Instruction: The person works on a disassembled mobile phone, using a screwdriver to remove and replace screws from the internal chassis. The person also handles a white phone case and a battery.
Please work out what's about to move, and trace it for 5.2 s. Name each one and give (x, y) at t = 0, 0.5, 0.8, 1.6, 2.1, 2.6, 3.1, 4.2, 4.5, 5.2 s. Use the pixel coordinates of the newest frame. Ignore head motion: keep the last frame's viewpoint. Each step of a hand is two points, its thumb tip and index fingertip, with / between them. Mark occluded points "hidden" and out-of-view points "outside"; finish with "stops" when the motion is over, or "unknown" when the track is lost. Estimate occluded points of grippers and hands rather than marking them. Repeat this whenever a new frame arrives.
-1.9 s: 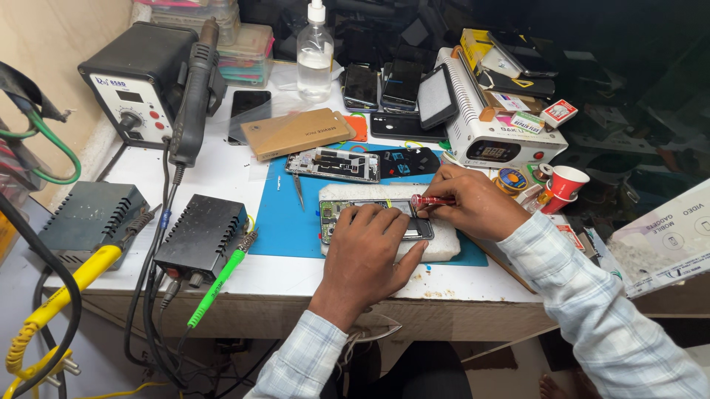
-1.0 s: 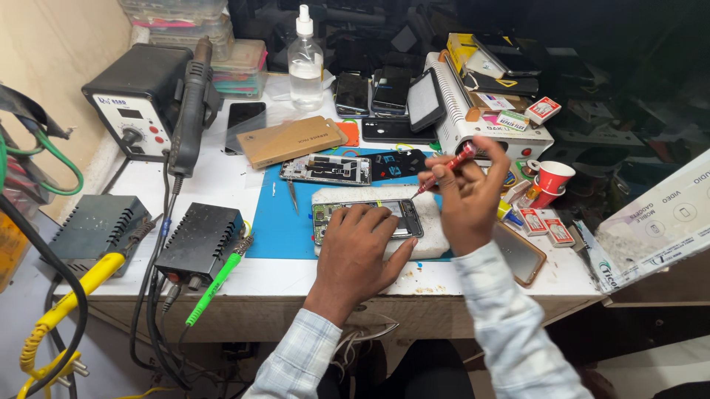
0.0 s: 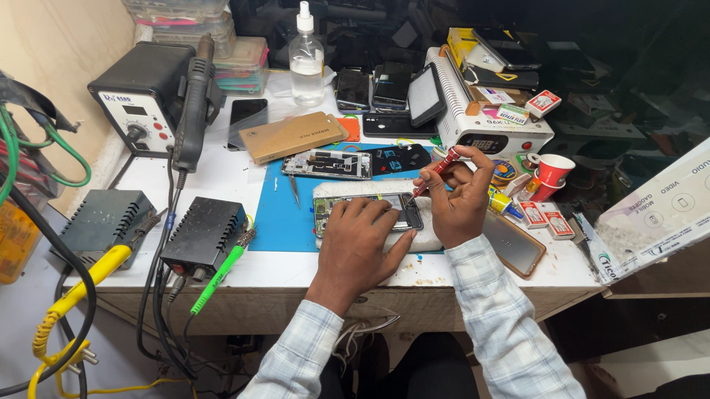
red precision screwdriver: (437, 173) (437, 173) (434, 175) (421, 172) (421, 173) (421, 174) stops
right hand: (424, 173)/(455, 150) (425, 173)/(456, 151) (424, 174)/(454, 151) (420, 166)/(437, 145) (417, 165)/(435, 146) (423, 163)/(437, 149) (419, 164)/(437, 149) (417, 165)/(431, 147) (416, 166)/(431, 148) (408, 172)/(426, 147)

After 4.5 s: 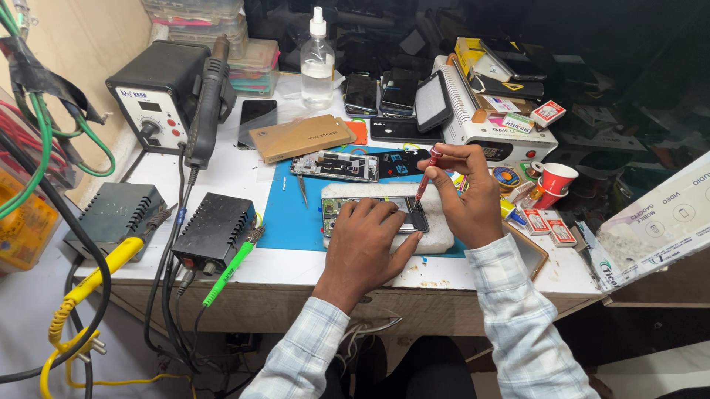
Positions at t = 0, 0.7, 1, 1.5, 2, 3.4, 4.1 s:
red precision screwdriver: (426, 178) (427, 178) (427, 179) (469, 203) (453, 229) (471, 222) (455, 210)
left hand: (418, 238)/(402, 219) (420, 238)/(404, 219) (414, 236)/(404, 217) (402, 229)/(390, 198) (360, 231)/(343, 185) (361, 238)/(351, 185) (364, 235)/(356, 182)
right hand: (428, 170)/(442, 152) (420, 175)/(438, 152) (420, 177)/(437, 153) (448, 198)/(454, 189) (427, 230)/(433, 221) (458, 218)/(442, 218) (432, 215)/(432, 225)

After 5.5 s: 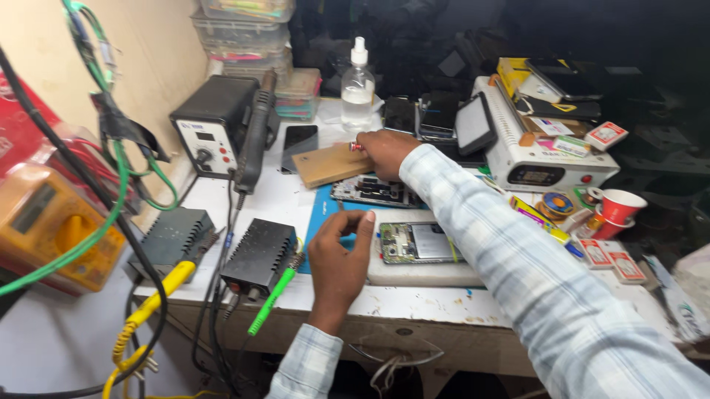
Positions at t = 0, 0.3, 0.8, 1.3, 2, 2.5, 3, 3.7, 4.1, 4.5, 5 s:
red precision screwdriver: (357, 146) (348, 145) (365, 133) (382, 162) (419, 152) (659, 132) (556, 301) hidden hidden hidden hidden
opened phone with exposed battery: (430, 243) (430, 243) (430, 243) (430, 243) (430, 243) (435, 242) (445, 248) (444, 260) (445, 259) (447, 261) (448, 266)
flat brown packet with clear plastic sleeve: (335, 164) (328, 151) (332, 146) stops
silver and black phone midframe: (376, 191) (376, 191) (376, 191) (374, 190) (413, 184) stops
left hand: (371, 215)/(365, 219) (373, 219)/(369, 223) (374, 222)/(372, 227) (396, 240)/(379, 259) (394, 235)/(380, 253) (397, 234)/(383, 252) (399, 235)/(385, 252) (435, 283)/(408, 243) (444, 303)/(416, 249) (441, 296)/(406, 245) (441, 296)/(403, 243)
right hand: (375, 165)/(367, 148) (369, 160)/(358, 144) (365, 157)/(373, 141) (385, 210)/(387, 170) (419, 203)/(425, 164) (626, 145)/(613, 159) (572, 295)/(556, 314) (499, 245)/(510, 264) (501, 238)/(494, 253) (510, 232)/(495, 238) (530, 226)/(509, 249)

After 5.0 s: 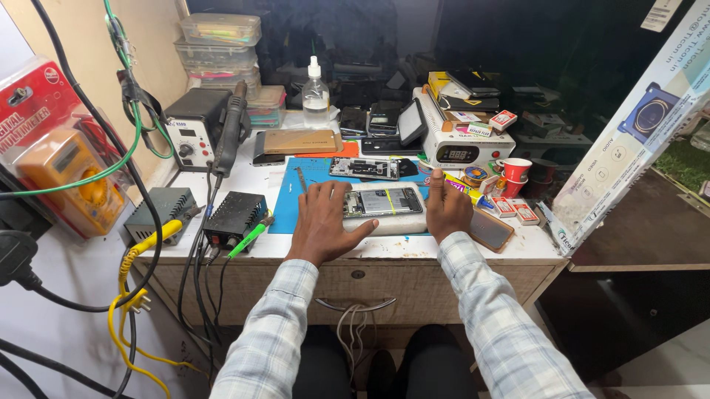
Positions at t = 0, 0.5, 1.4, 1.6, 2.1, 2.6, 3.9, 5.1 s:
left hand: (376, 222)/(347, 190) (373, 222)/(346, 190) (370, 222)/(349, 204) (371, 220)/(350, 202) (365, 211)/(336, 185) (359, 208)/(337, 187) (356, 212)/(338, 186) (314, 192)/(324, 183)
right hand: (437, 171)/(431, 199) (432, 172)/(432, 191) (500, 159)/(519, 155) (399, 184)/(415, 183) (397, 182)/(409, 197) (404, 177)/(406, 192) (403, 179)/(410, 196) (406, 175)/(413, 190)

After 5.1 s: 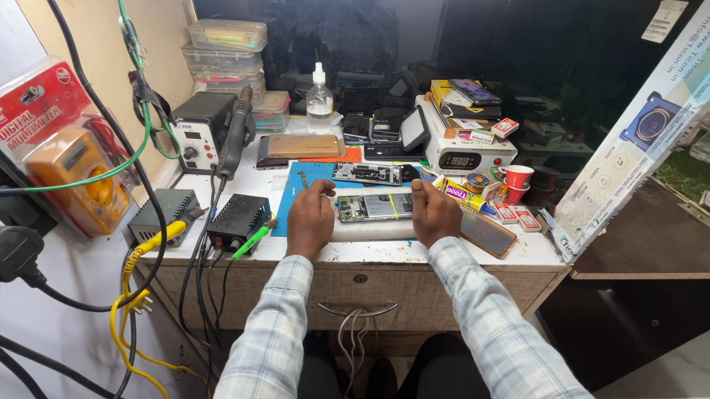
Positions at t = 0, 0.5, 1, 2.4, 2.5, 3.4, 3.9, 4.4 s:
left hand: (321, 196)/(331, 188) (373, 210)/(355, 198) (384, 230)/(359, 206) (383, 223)/(359, 200) (383, 222)/(360, 202) (369, 211)/(350, 182) stops

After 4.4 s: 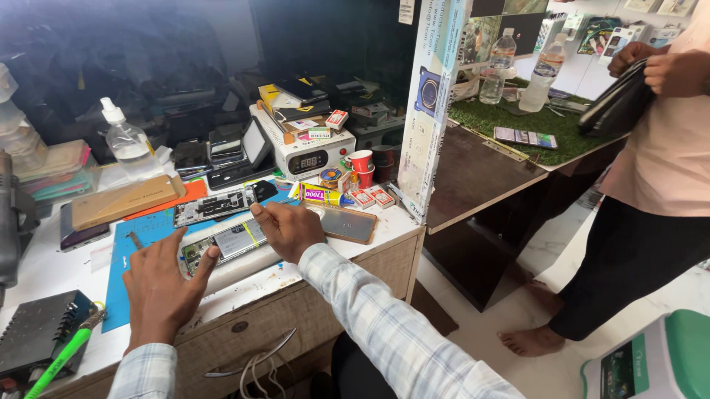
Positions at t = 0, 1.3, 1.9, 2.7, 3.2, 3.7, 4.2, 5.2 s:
red precision screwdriver: hidden hidden (265, 220) (211, 191) (181, 175) (119, 185) (148, 76) (224, 182)
opened phone with exposed battery: (227, 244) (228, 248) (223, 251) (226, 242) (216, 244) (211, 240) (212, 234) (217, 236)
flat brown packet with clear plastic sleeve: (124, 201) (124, 201) (124, 201) (124, 201) (124, 201) (100, 203) (121, 98) (83, 194)
left hand: (217, 252)/(182, 233) (217, 255)/(178, 239) (218, 256)/(177, 241) (232, 275)/(183, 231) (206, 270)/(166, 234) (210, 267)/(177, 235) (205, 262)/(172, 232) (210, 260)/(178, 236)
right hand: (253, 208)/(272, 227) (254, 210)/(264, 223) (241, 221)/(278, 233) (202, 204)/(224, 205) (180, 184)/(176, 183) (128, 217)/(112, 186) (146, 122)/(135, 92) (230, 217)/(217, 187)

